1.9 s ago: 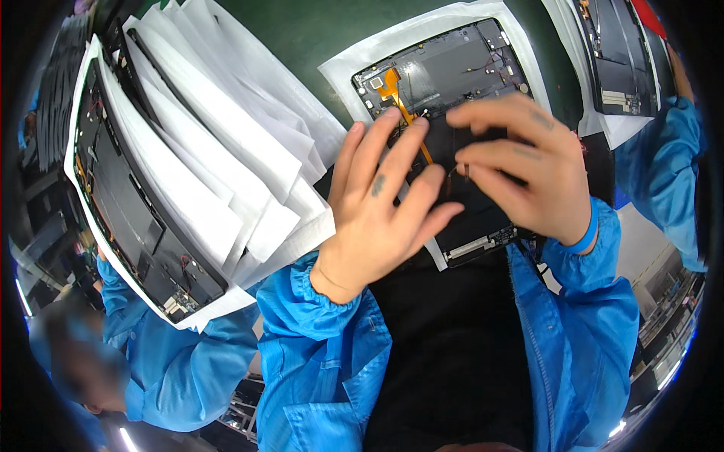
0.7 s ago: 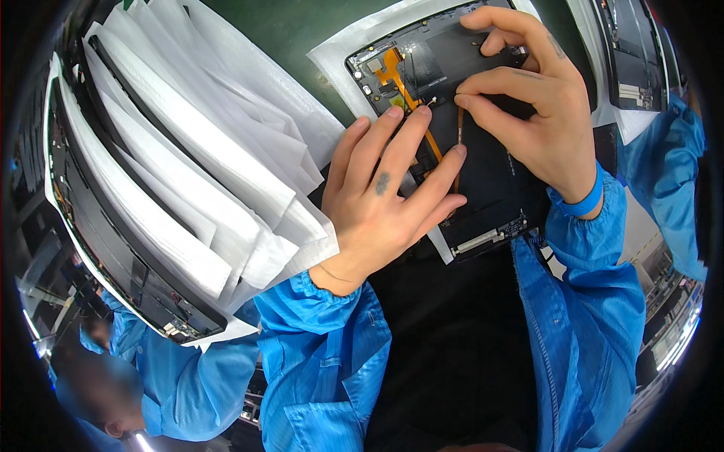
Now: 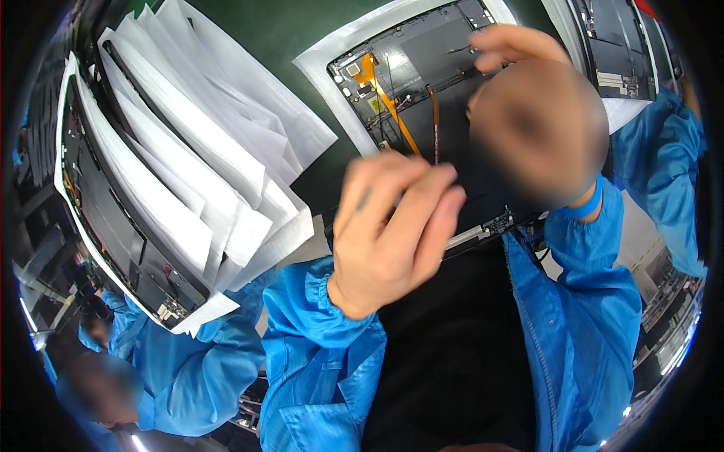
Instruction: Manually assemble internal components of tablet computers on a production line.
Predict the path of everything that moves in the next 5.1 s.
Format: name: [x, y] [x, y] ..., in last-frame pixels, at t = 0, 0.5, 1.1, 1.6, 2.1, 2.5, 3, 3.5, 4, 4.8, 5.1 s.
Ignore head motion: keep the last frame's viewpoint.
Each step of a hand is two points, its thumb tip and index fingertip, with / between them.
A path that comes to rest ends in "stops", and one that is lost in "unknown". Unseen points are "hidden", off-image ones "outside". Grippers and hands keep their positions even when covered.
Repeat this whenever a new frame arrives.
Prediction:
black tablet chassis on white foam sheet: [443, 122] [443, 122] [443, 122] [443, 122] [443, 122] [443, 122] [443, 122] [443, 122] [443, 122] [429, 158] [135, 369]
thin copper flex cable: [437, 130] [437, 130] [437, 130] [437, 130] [437, 130] [437, 130] [437, 130] [437, 130] [437, 130] [401, 212] [320, 222]
black flex cable strip: [494, 167] [504, 202] [513, 233] [523, 261] [490, 148] [481, 141] [480, 139] [474, 130] [477, 136] [486, 223] hidden
white adhesive backing strip: hidden [501, 177] [542, 181] hidden hidden hidden hidden hidden hidden hidden hidden
left hand: [446, 185]/[451, 159] [487, 205]/[498, 178] [479, 265]/[500, 251] [491, 303]/[516, 280] [451, 224]/[457, 152] [454, 236]/[486, 194] [459, 240]/[491, 195] [472, 210]/[480, 151] [447, 158]/[446, 114] [336, 288]/[315, 241] [103, 305]/[89, 277]
right hand: [486, 114]/[488, 106] [507, 190]/[512, 176] [570, 157]/[569, 152] [579, 227]/[581, 217] [495, 98]/[491, 80] [472, 86]/[470, 68] [469, 85]/[466, 65] [463, 75]/[460, 56] [462, 53]/[440, 15] [602, 144]/[617, 129] [614, 113]/[616, 98]

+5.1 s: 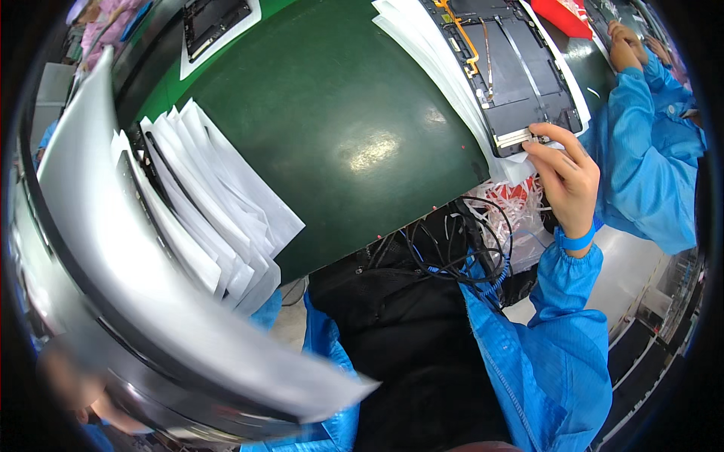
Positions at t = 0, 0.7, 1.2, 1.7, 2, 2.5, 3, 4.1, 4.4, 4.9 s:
black tablet chassis on white foam sheet: [141, 379] [140, 261] stops
black tablet chassis on white foam sheet: [515, 68] [493, 79] [381, 200] [390, 192] stops
thin copper flex cable: [293, 270] [171, 272] [112, 268] hidden hidden hidden hidden hidden hidden hidden
thin copper flex cable: [489, 59] [455, 55] [369, 209] [366, 221] [373, 242] [374, 248] [374, 250] [389, 236] [379, 219] [383, 200]
black flex cable strip: [521, 62] [507, 65] [397, 178] [404, 179] stops
left hand: [126, 320]/[116, 300] [263, 333]/[257, 269] [375, 252]/[368, 224] [355, 260]/[379, 259] [379, 249]/[397, 245] [381, 262]/[390, 246] [379, 263]/[391, 248] [400, 260]/[402, 256] [385, 248]/[373, 220] [389, 258]/[384, 228]
right hand: [531, 155]/[526, 142] [513, 186]/[508, 194] [408, 232]/[402, 220] [374, 188]/[369, 180] [395, 260]/[384, 250] [392, 249]/[378, 237] [397, 252]/[381, 242] [430, 241]/[413, 226] [407, 203]/[399, 193] [399, 171]/[394, 162]

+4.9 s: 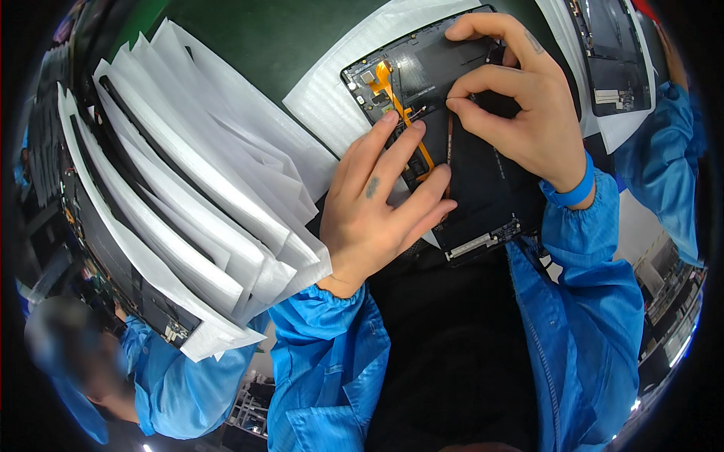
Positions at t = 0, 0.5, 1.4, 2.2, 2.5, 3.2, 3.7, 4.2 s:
thin copper flex cable: [449, 141] [449, 137] [449, 143] [440, 161] stops
black flex cable strip: [500, 165] [500, 165] [500, 165] [504, 212] [506, 208] [514, 271] [532, 208] [482, 147]
white adhesive backing strip: hidden hidden hidden [497, 196] [494, 184] [611, 178] hidden hidden
left hand: [438, 208]/[440, 173] [438, 209]/[447, 172] [444, 152]/[453, 109] [491, 231]/[504, 205] [496, 229]/[504, 208] [477, 313]/[506, 296] [485, 234]/[483, 192] [461, 232]/[478, 194]
right hand: [469, 102]/[466, 89] [469, 104]/[471, 91] [482, 78]/[478, 57] [507, 218]/[515, 208] [512, 208]/[518, 200] [643, 183]/[646, 175] [540, 190]/[534, 182] [483, 100]/[483, 84]

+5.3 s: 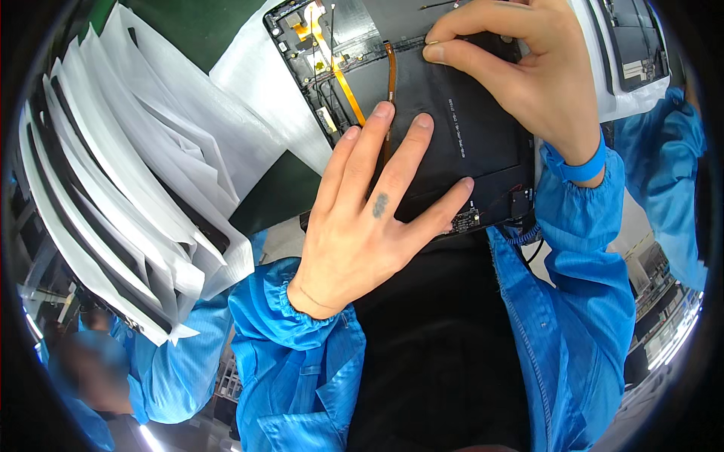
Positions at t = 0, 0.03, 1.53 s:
black tablet chassis on white foam sheet: [413, 99] [413, 99] [435, 189]
thin copper flex cable: [391, 90] [391, 90] [402, 178]
black flex cable strip: [456, 127] [456, 126] [478, 184]
left hand: [431, 225]/[463, 185] [430, 225]/[463, 185] [397, 291]/[380, 201]
right hand: [446, 44]/[446, 29] [445, 45]/[445, 29] [616, 135]/[629, 122]

